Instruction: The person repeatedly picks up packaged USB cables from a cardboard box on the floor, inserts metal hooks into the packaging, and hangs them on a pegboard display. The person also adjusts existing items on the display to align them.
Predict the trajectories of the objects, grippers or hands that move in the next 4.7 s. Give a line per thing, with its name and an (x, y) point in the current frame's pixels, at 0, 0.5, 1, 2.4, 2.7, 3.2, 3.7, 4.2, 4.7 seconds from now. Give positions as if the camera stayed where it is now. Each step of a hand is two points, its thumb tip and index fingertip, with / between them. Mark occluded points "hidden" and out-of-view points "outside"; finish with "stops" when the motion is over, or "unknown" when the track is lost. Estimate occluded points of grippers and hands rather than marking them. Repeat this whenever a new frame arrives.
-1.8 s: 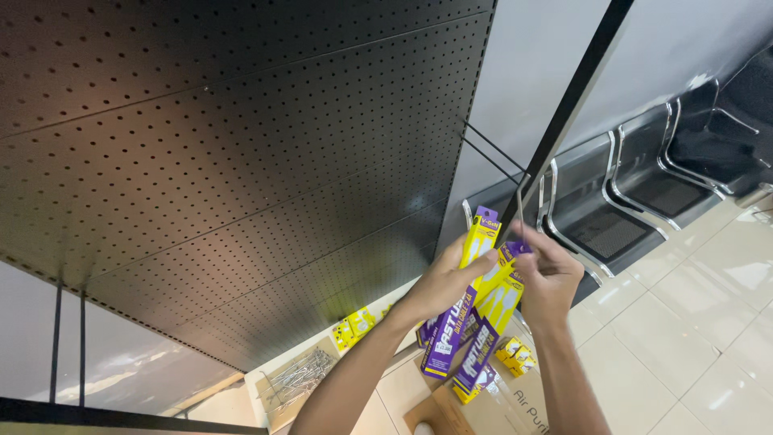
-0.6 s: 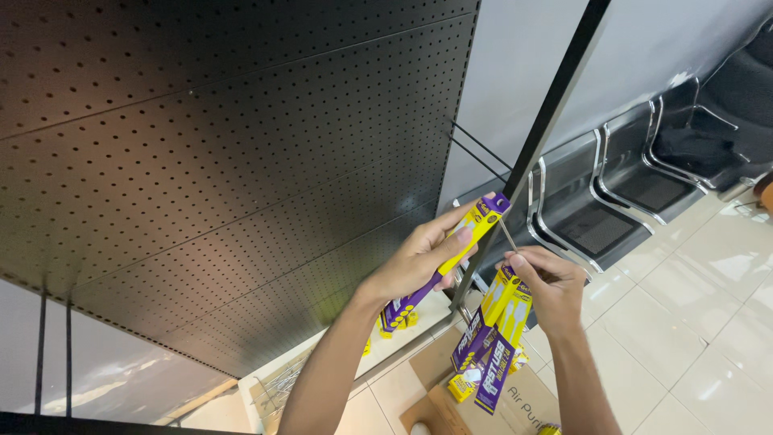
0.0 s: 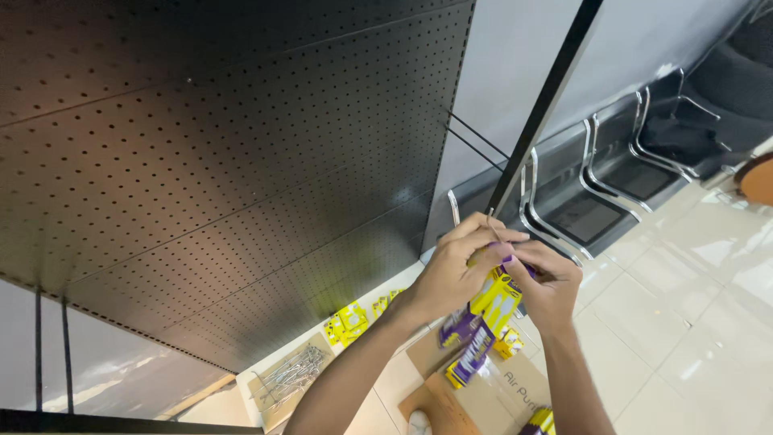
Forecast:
bunch of yellow and purple USB cable boxes: (486, 320) (511, 391) outside outside outside outside outside outside outside
metal pegboard hook: (498, 236) (586, 318) (705, 431) outside outside outside outside outside outside
yellow and purple USB cable box: hidden hidden hidden (550, 431) (551, 429) outside outside outside hidden
left hand: (515, 253)/(522, 253) (590, 330)/(587, 336) outside outside outside/(543, 433) outside outside outside outside
right hand: (505, 261)/(505, 255) (568, 357)/(571, 329) outside outside outside outside outside outside outside

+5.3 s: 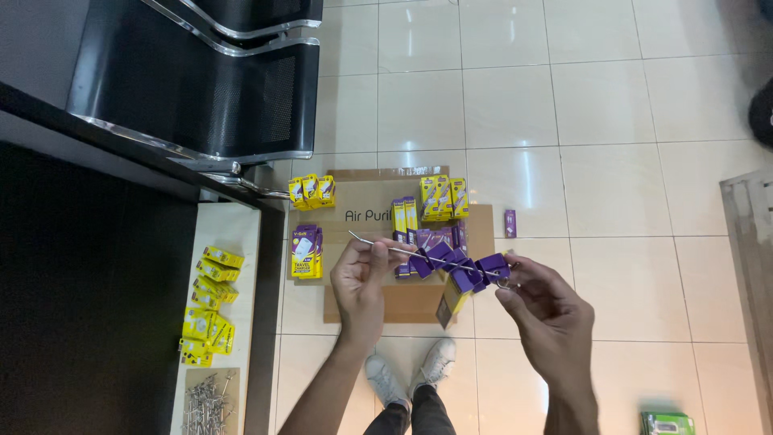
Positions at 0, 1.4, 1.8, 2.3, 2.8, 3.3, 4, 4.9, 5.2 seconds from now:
bunch of yellow and purple USB cable boxes: (459, 271) (428, 227) (423, 265) (448, 255) (461, 260) (515, 269) (514, 251) (513, 263) (509, 263)
metal pegboard hook: (428, 259) (413, 216) (413, 207) (447, 223) (476, 249) (541, 251) (533, 232) (524, 241) (520, 244)
yellow and purple USB cable box: (400, 232) (400, 232) (400, 232) (400, 232) (400, 232) (400, 232) (400, 229) (420, 225) (422, 235)
left hand: (382, 251)/(396, 257) (416, 231)/(412, 204) (423, 222)/(412, 207) (467, 242)/(445, 194) (488, 288)/(476, 216) (416, 239)/(406, 228) (405, 252)/(393, 234) (406, 274)/(407, 238) (406, 277)/(421, 238)
right hand: (501, 299)/(512, 265) (499, 232)/(487, 222) (495, 264)/(464, 227) (523, 245)/(479, 233) (548, 252)/(506, 254) (618, 259)/(577, 260) (602, 233)/(568, 239) (618, 251)/(569, 254) (621, 256)/(571, 257)

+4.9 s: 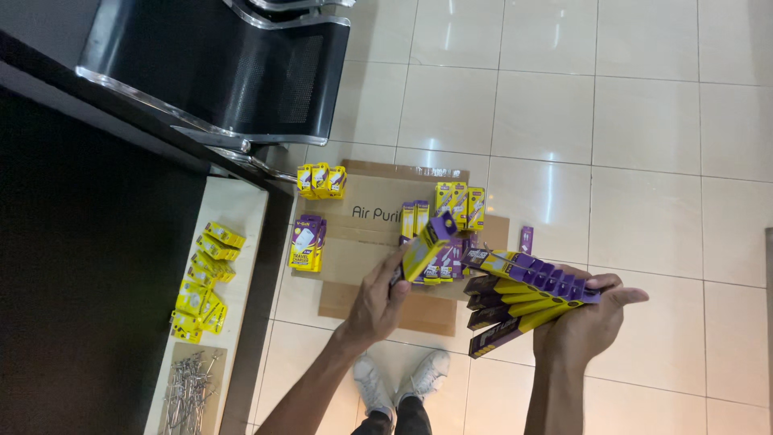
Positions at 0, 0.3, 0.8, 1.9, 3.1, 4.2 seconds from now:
bunch of yellow and purple USB cable boxes: (525, 296) (521, 297) (510, 297) (511, 308) (507, 311) (502, 310)
metal pegboard hook: (541, 273) (537, 278) (524, 273) (525, 289) (519, 293) (516, 297)
yellow and purple USB cable box: (423, 248) (419, 267) (410, 249) (412, 271) (463, 291) hidden
left hand: (403, 291)/(410, 249) (402, 297)/(425, 254) (403, 282)/(429, 243) (404, 305)/(428, 268) (440, 312)/(454, 278) (408, 266)/(402, 242)
right hand: (652, 305)/(592, 296) (658, 315)/(594, 303) (642, 318)/(583, 305) (639, 330)/(580, 319) (633, 336)/(575, 323) (608, 331)/(563, 324)

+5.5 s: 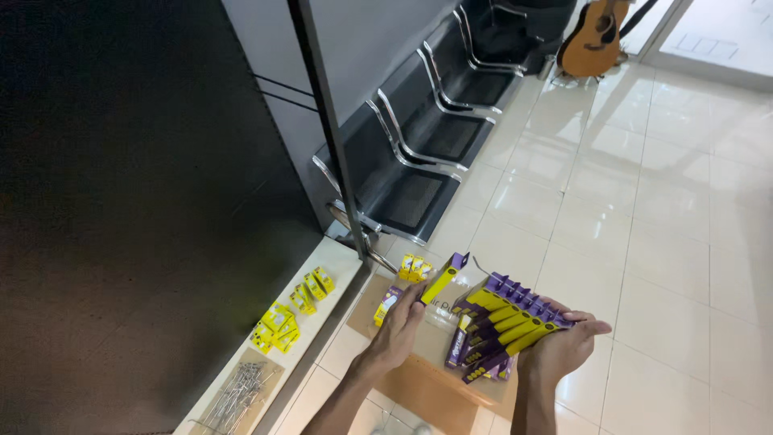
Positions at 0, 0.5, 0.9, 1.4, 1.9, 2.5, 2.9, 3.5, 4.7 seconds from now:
bunch of yellow and purple USB cable boxes: (505, 324) (488, 304) (436, 287) (348, 291) (270, 308) (230, 285) (141, 251) (91, 181) (52, 67)
metal pegboard hook: (519, 294) (501, 265) (442, 242) (344, 223) hidden hidden hidden (71, 117) outside
yellow and purple USB cable box: (440, 283) (434, 277) (386, 278) hidden hidden hidden hidden hidden hidden
left hand: (421, 308)/(432, 286) (414, 302)/(425, 278) (384, 281)/(391, 235) (299, 236)/(317, 244) (236, 235)/(250, 236) (190, 206)/(207, 213) (101, 161)/(112, 147) (110, 228)/(51, 203) (37, 106)/outside
right hand: (614, 336)/(569, 329) (611, 298)/(560, 298) (542, 245)/(502, 254) (393, 190)/(374, 223) (315, 192)/(292, 192) (220, 213)/(206, 215) (132, 170)/(114, 171) (108, 85)/(104, 100) outside

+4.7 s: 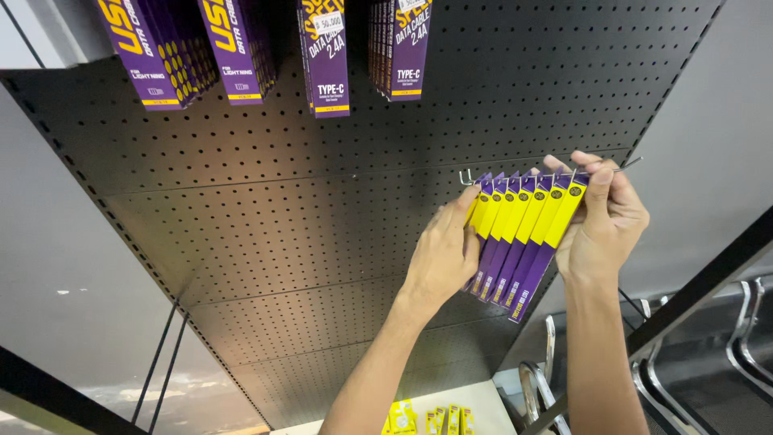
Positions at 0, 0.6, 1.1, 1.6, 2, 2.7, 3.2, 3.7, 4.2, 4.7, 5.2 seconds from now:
bunch of yellow and purple USB cable boxes: (522, 236) (525, 218) (526, 199) (519, 203) (530, 197) (538, 148) (532, 86) outside outside outside outside
metal pegboard hook: (546, 176) (553, 152) (557, 131) (547, 141) (563, 135) (557, 70) outside outside outside outside outside
left hand: (474, 238)/(477, 198) (485, 220)/(481, 178) (486, 193)/(483, 157) (487, 185)/(480, 161) (542, 222)/(460, 162) (579, 197)/(468, 101) (558, 129)/(478, 22) outside outside outside outside
right hand: (603, 178)/(584, 187) (609, 155)/(585, 164) (617, 134)/(589, 142) (593, 145)/(571, 148) (623, 137)/(594, 138) (619, 62)/(625, 63) outside outside outside outside outside

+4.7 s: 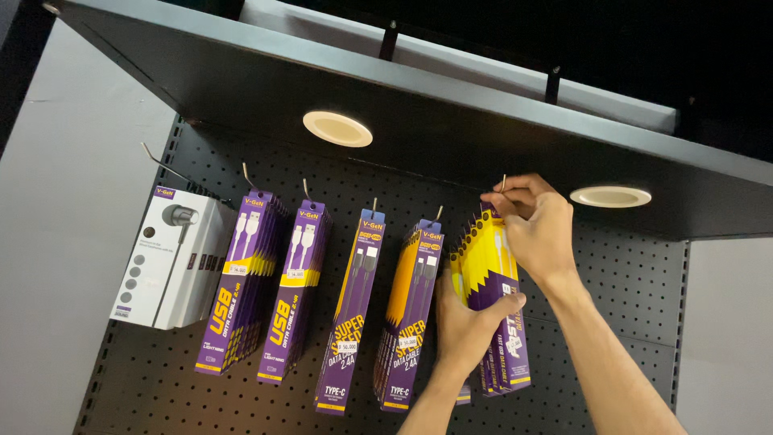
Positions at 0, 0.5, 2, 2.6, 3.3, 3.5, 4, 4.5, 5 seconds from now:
bunch of yellow and purple USB cable boxes: (493, 296) (488, 292) (489, 289) (464, 307) (467, 325) (466, 320) (463, 320) (460, 320) (456, 324)
metal pegboard hook: (500, 193) (488, 184) (489, 180) (486, 219) (488, 232) stops
left hand: (522, 305)/(468, 271) (512, 294)/(460, 264) (515, 283)/(455, 265) (490, 328)/(436, 293) (488, 353)/(438, 310) (477, 346)/(434, 314) (469, 367)/(432, 328) (456, 399)/(421, 353) outside/(413, 387)
right hand: (495, 207)/(497, 202) (481, 195)/(485, 195) (480, 191)/(483, 187) (477, 233)/(489, 224) (495, 330)/(451, 324) (487, 329)/(446, 321) (478, 330)/(447, 318) (465, 343)/(446, 319) (503, 284)/(514, 254)

